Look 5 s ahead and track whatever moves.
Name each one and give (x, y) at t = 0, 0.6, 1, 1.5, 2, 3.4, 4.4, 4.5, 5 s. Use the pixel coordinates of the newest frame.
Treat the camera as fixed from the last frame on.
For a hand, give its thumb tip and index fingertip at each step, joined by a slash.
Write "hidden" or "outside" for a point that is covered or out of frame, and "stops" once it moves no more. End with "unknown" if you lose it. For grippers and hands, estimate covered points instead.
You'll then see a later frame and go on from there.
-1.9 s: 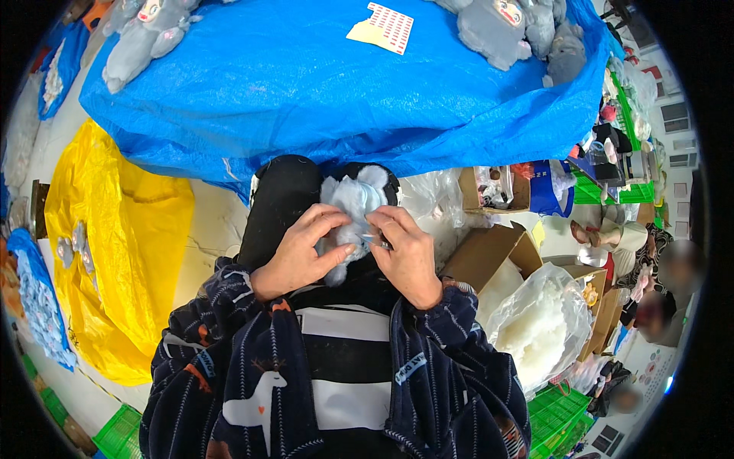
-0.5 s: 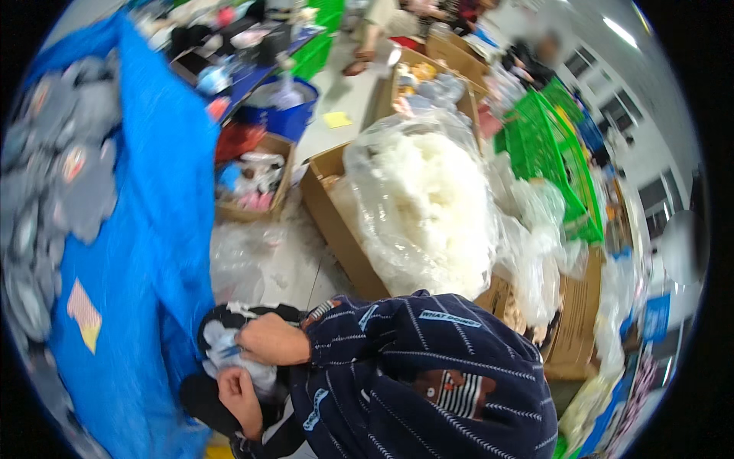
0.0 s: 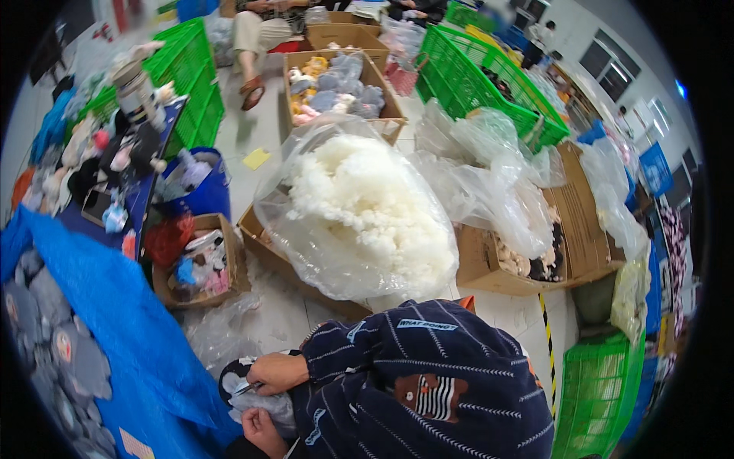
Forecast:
grey plush bear doll: (264, 409) (251, 350) (251, 352) (263, 364) (270, 362) (318, 52) hidden hidden hidden
grey plush bear doll: (80, 360) (80, 360) (80, 360) (80, 360) (80, 360) (80, 360) (76, 340) (72, 350) outside
small metal thread snips: (245, 388) (252, 319) (264, 331) (280, 347) (302, 305) hidden (99, 326) (87, 320) outside
left hand: (264, 410)/(259, 406) (256, 359)/(252, 358) (256, 364)/(252, 363) (276, 367)/(273, 367) (280, 371)/(273, 365) (232, 408)/(229, 405) outside outside outside
right hand: (263, 393)/(262, 385) (265, 347)/(265, 338) (262, 351)/(262, 344) (284, 356)/(282, 349) (293, 326)/(298, 326) (353, 67)/(335, 69) (105, 333)/(95, 324) (95, 336)/(87, 326) outside

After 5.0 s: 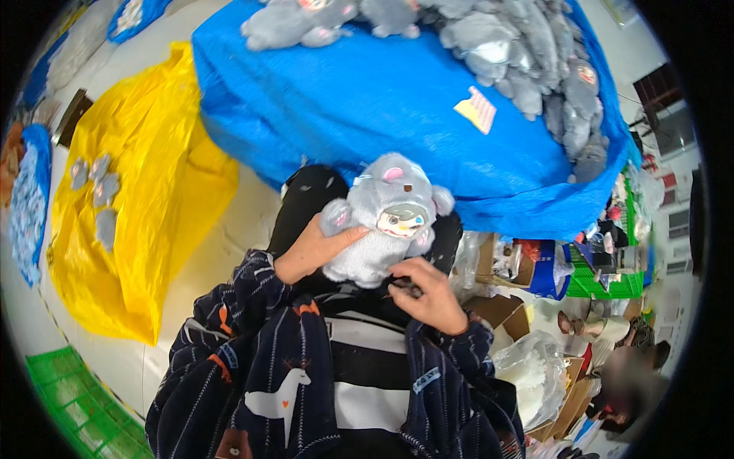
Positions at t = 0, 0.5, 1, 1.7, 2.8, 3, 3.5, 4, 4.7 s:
grey plush bear doll: (384, 220) (380, 229) (365, 232) (362, 228) (359, 237) (363, 238) (359, 225) stops
small metal thread snips: (404, 283) (347, 253) (359, 235) (358, 236) (453, 189) (433, 196) (417, 206) (379, 196) (370, 206)
left hand: (363, 231)/(365, 211) (340, 255)/(348, 237) (344, 244)/(350, 241) (348, 250)/(355, 244) (348, 220)/(353, 239) (347, 223)/(351, 233) (347, 245)/(334, 242) (351, 216)/(346, 209) (355, 194)/(349, 203)
right hand: (395, 288)/(395, 271) (338, 251)/(340, 234) (355, 246)/(362, 214) (357, 245)/(357, 220) (440, 185)/(443, 197) (423, 190)/(426, 200) (396, 201)/(400, 187) (366, 198)/(371, 197) (374, 218)/(375, 198)

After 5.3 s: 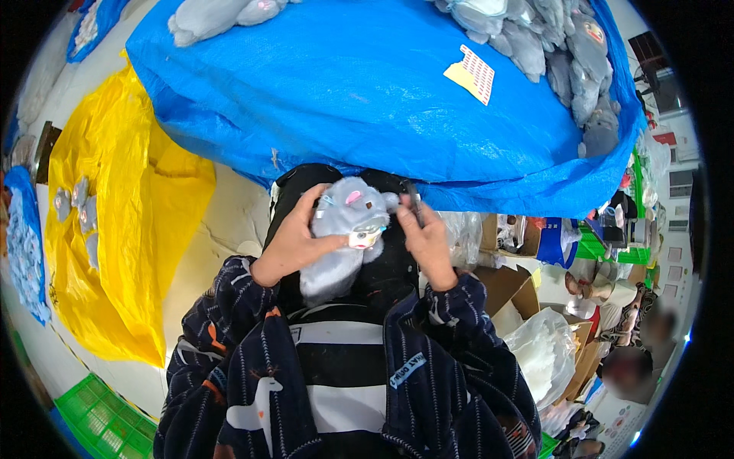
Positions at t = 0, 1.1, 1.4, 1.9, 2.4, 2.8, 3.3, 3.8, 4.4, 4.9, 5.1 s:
grey plush bear doll: (345, 233) (345, 249) (345, 249) (343, 247) (345, 245) (344, 243) (338, 243) (347, 229) (352, 225) stops
small metal thread snips: (414, 204) (382, 252) (378, 239) (362, 241) (352, 246) (429, 214) (426, 209) (419, 229) (414, 230) (414, 229) (410, 227)
left hand: (342, 233)/(327, 184) (334, 231)/(331, 217) (334, 228)/(335, 219) (340, 227)/(338, 217) (341, 223)/(338, 217) (322, 207)/(326, 215) (310, 216)/(311, 206) (371, 269)/(379, 249) (380, 280)/(395, 255) (380, 281)/(394, 259) (381, 280)/(391, 262)
right hand: (398, 207)/(397, 201) (382, 260)/(387, 230) (383, 253)/(381, 226) (374, 254)/(368, 226) (357, 251)/(358, 240) (407, 216)/(411, 199) (401, 221)/(399, 210) (401, 241)/(392, 236) (416, 242)/(421, 224) (419, 241)/(421, 219) (414, 240)/(417, 219)

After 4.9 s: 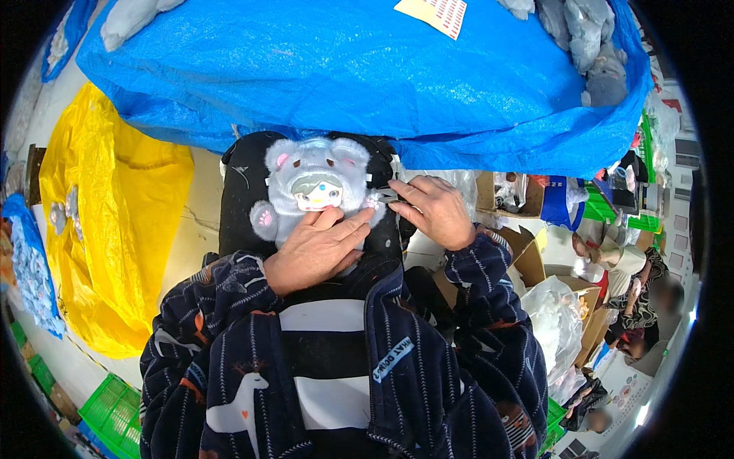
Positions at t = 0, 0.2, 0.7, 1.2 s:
small metal thread snips: (389, 195) (383, 193) (380, 190) (403, 192)
right hand: (395, 208)/(395, 183) (390, 207)/(391, 183) (385, 204)/(384, 183) (386, 193)/(388, 176)

